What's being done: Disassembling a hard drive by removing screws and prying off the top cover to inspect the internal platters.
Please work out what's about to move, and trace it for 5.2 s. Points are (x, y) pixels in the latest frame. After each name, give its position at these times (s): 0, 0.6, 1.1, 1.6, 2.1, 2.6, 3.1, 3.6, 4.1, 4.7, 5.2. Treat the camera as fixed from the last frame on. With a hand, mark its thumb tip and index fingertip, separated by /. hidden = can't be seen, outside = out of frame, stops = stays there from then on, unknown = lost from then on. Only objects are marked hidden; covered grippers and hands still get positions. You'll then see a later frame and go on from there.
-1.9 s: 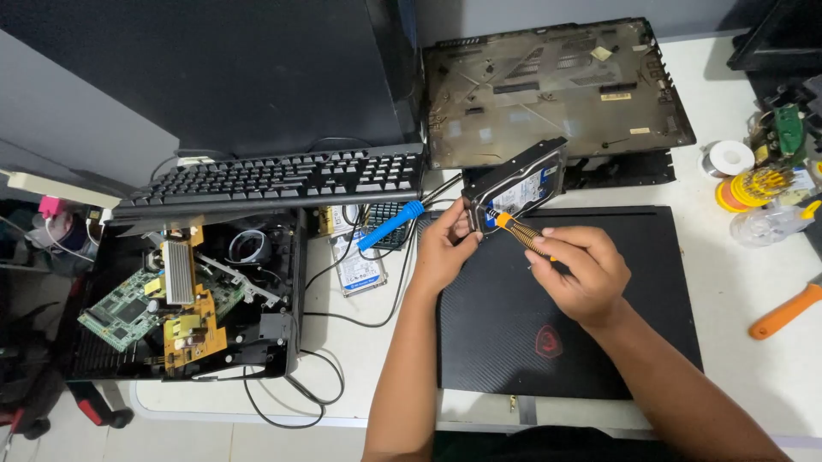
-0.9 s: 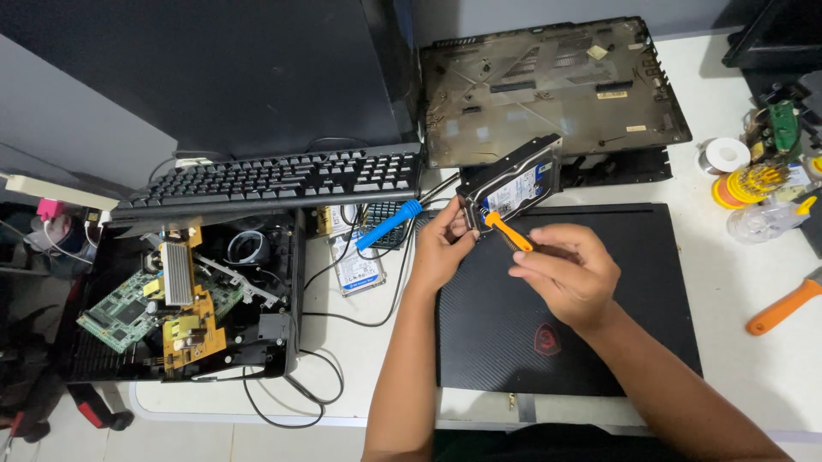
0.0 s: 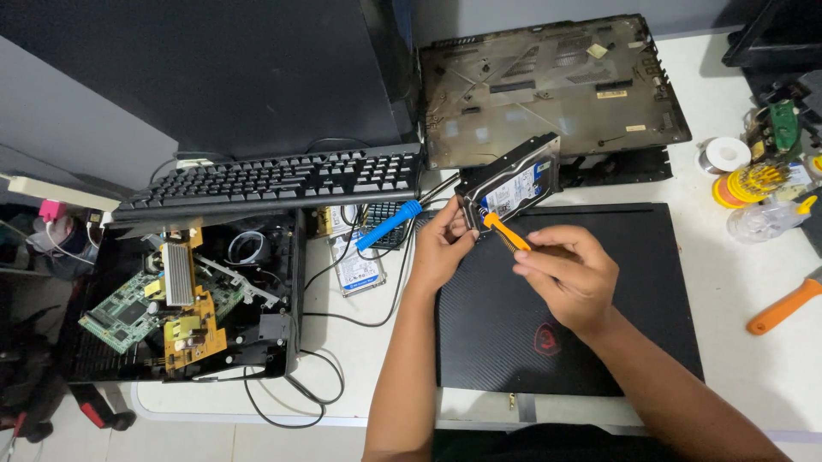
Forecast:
3.5-inch hard drive with blue and white label: (510, 184) (508, 184) (509, 188) (525, 197) (527, 194) (530, 195) (532, 199) (531, 196) (535, 200) (526, 198) (527, 197)
orange and black screwdriver: (505, 231) (517, 223) (518, 243) (530, 253) (540, 255) (536, 257) (540, 263) stops
left hand: (474, 236)/(456, 198) (473, 237)/(456, 198) (482, 237)/(465, 199) (493, 238)/(486, 198) (495, 234)/(486, 203) (499, 239)/(490, 208) (503, 242)/(493, 212) (500, 244)/(491, 213) (503, 245)/(494, 215) (500, 248)/(488, 219) (503, 248)/(490, 220)
right hand: (518, 259)/(516, 252) (536, 236)/(536, 224) (531, 270)/(541, 233) (536, 261)/(523, 234) (533, 261)/(526, 239) (540, 250)/(525, 246) (531, 261)/(532, 244) (528, 270)/(521, 248) (538, 261)/(520, 250) (535, 258)/(528, 249) (529, 268)/(525, 250)

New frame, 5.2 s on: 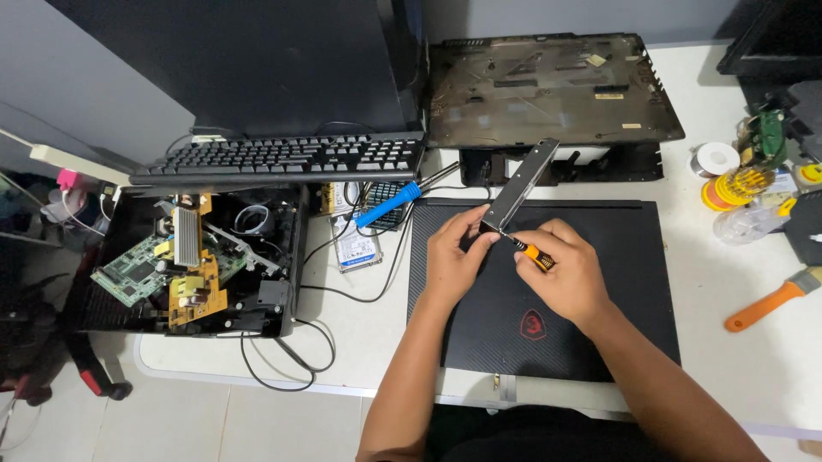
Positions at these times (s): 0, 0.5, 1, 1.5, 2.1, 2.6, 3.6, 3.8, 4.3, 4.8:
3.5-inch hard drive with blue and white label: (520, 186) (522, 186) (508, 186) (500, 184) (502, 184) (512, 187) stops
orange and black screwdriver: (529, 250) (530, 251) (524, 245) (494, 236) (495, 237) (509, 242) (524, 240) (532, 219) (535, 225) (506, 251)
left hand: (495, 234)/(484, 206) (495, 234)/(483, 202) (468, 215)/(469, 193) (458, 211)/(459, 193) (465, 216)/(466, 197) (475, 223)/(478, 206) (480, 230)/(486, 212) stops
right hand: (519, 255)/(515, 237) (523, 256)/(516, 236) (518, 254)/(511, 231) (492, 241)/(479, 220) (495, 242)/(477, 225) (508, 245)/(499, 236) (521, 247)/(510, 228) (527, 222)/(507, 213) (521, 230)/(514, 223) (488, 228)/(490, 228)

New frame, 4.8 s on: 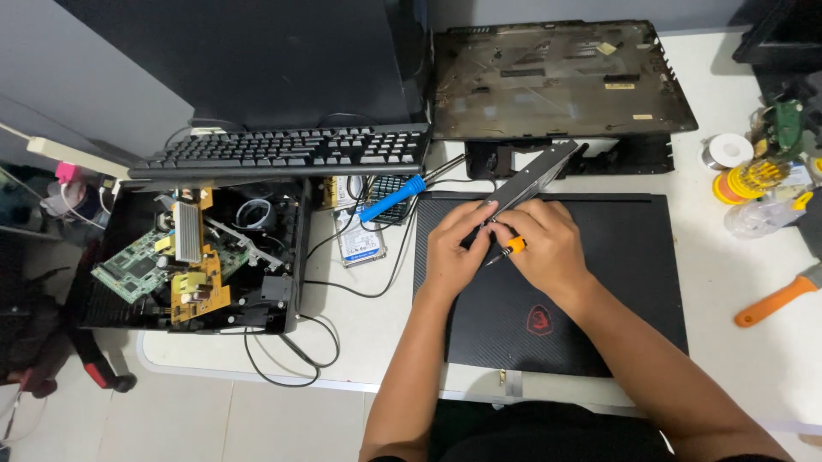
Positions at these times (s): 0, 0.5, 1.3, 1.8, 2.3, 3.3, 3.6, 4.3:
3.5-inch hard drive with blue and white label: (528, 181) (532, 184) (537, 191) (534, 182) (518, 188) stops
orange and black screwdriver: (515, 244) (571, 236) (592, 231) (595, 196) (584, 207) (574, 196) (571, 200) (570, 211)
left hand: (488, 227)/(495, 202) (489, 226)/(494, 203) (572, 251)/(562, 213) (521, 222)/(468, 169) (499, 198)/(488, 185) (500, 202)/(490, 189) (502, 203)/(492, 190) (502, 211)/(495, 204)
right hand: (497, 220)/(499, 220) (561, 243)/(556, 235) (570, 225)/(569, 218) (594, 204)/(595, 186) (572, 209)/(589, 197) (573, 206)/(591, 189) (563, 208)/(584, 196) (550, 201)/(566, 205)

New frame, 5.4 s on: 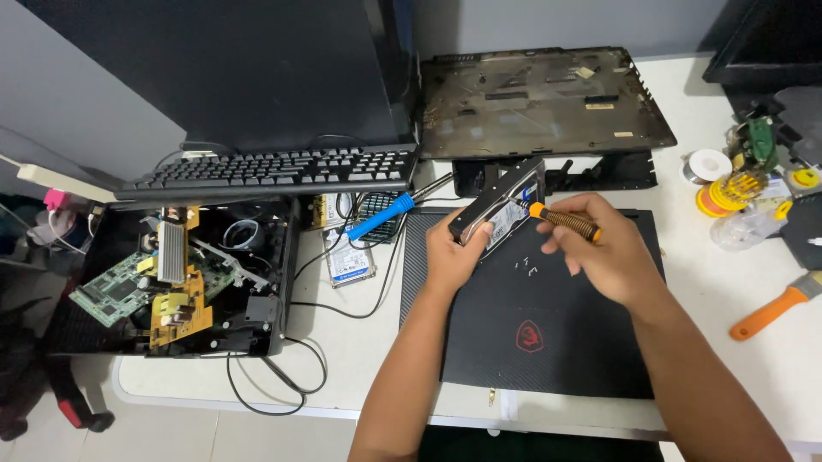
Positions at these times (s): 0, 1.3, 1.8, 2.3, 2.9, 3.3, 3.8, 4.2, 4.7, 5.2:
3.5-inch hard drive with blue and white label: (498, 207) (506, 206) (508, 207) (510, 209) (511, 208) (513, 209) (514, 210) (516, 210) (519, 213) (524, 217)
orange and black screwdriver: (557, 218) (556, 234) (558, 237) (556, 235) (551, 235) (551, 238) (551, 238) (555, 237) (568, 232) (575, 222)
left hand: (486, 227)/(481, 220) (500, 231)/(493, 215) (503, 231)/(495, 217) (503, 231)/(496, 218) (503, 231)/(496, 217) (506, 232)/(498, 219) (506, 233)/(500, 220) (506, 234)/(499, 222) (512, 238)/(506, 223) (517, 243)/(512, 227)
right hand: (560, 230)/(553, 210) (548, 242)/(552, 220) (540, 237)/(554, 223) (547, 238)/(555, 220) (552, 231)/(545, 227) (559, 229)/(548, 230) (556, 231)/(546, 226) (545, 235)/(551, 224) (539, 227)/(542, 218) (540, 227)/(538, 226)

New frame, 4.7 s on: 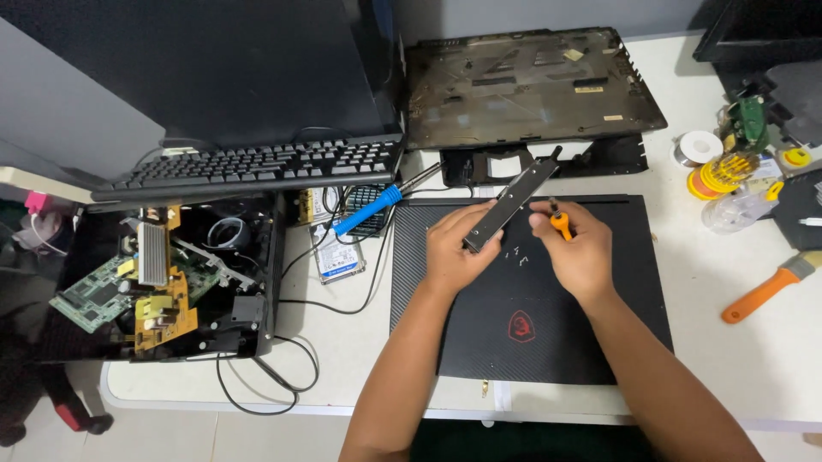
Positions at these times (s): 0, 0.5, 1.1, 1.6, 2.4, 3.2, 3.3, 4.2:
3.5-inch hard drive with blue and white label: (510, 204) (515, 208) (494, 191) (499, 194) stops
left hand: (503, 230)/(497, 215) (508, 235)/(503, 218) (484, 216)/(474, 202) (494, 222)/(483, 205) (498, 223)/(489, 208) stops
right hand: (531, 217)/(534, 209) (532, 217)/(530, 216) (544, 211)/(547, 202) (537, 220)/(536, 212) (546, 222)/(545, 215) (558, 212)/(549, 223) (547, 215)/(551, 214) (540, 218)/(547, 216)

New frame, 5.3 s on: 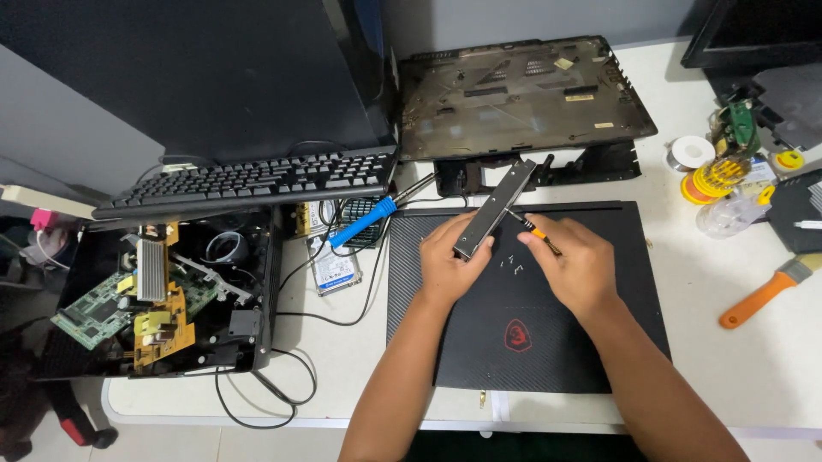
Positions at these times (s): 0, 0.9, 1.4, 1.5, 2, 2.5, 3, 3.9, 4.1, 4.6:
3.5-inch hard drive with blue and white label: (496, 208) (494, 208) (496, 208) (494, 207) (479, 207) (492, 213) (493, 212) (486, 218) (484, 219) (475, 224)
orange and black screwdriver: (537, 232) (541, 220) (560, 222) (558, 227) (539, 246) (573, 205) (565, 165) (517, 159) (515, 159) (495, 194)
left hand: (493, 236)/(483, 221) (490, 235)/(482, 221) (492, 233)/(483, 218) (490, 232)/(480, 216) (466, 225)/(456, 209) (468, 237)/(480, 216) (466, 236)/(477, 214) stops
right hand: (526, 236)/(531, 220) (545, 220)/(538, 221) (538, 232)/(538, 220) (538, 231)/(538, 220) (540, 257)/(520, 232) (560, 209)/(567, 184) (559, 168)/(610, 115) (524, 147)/(526, 131) (522, 149)/(522, 131) (486, 200)/(487, 173)

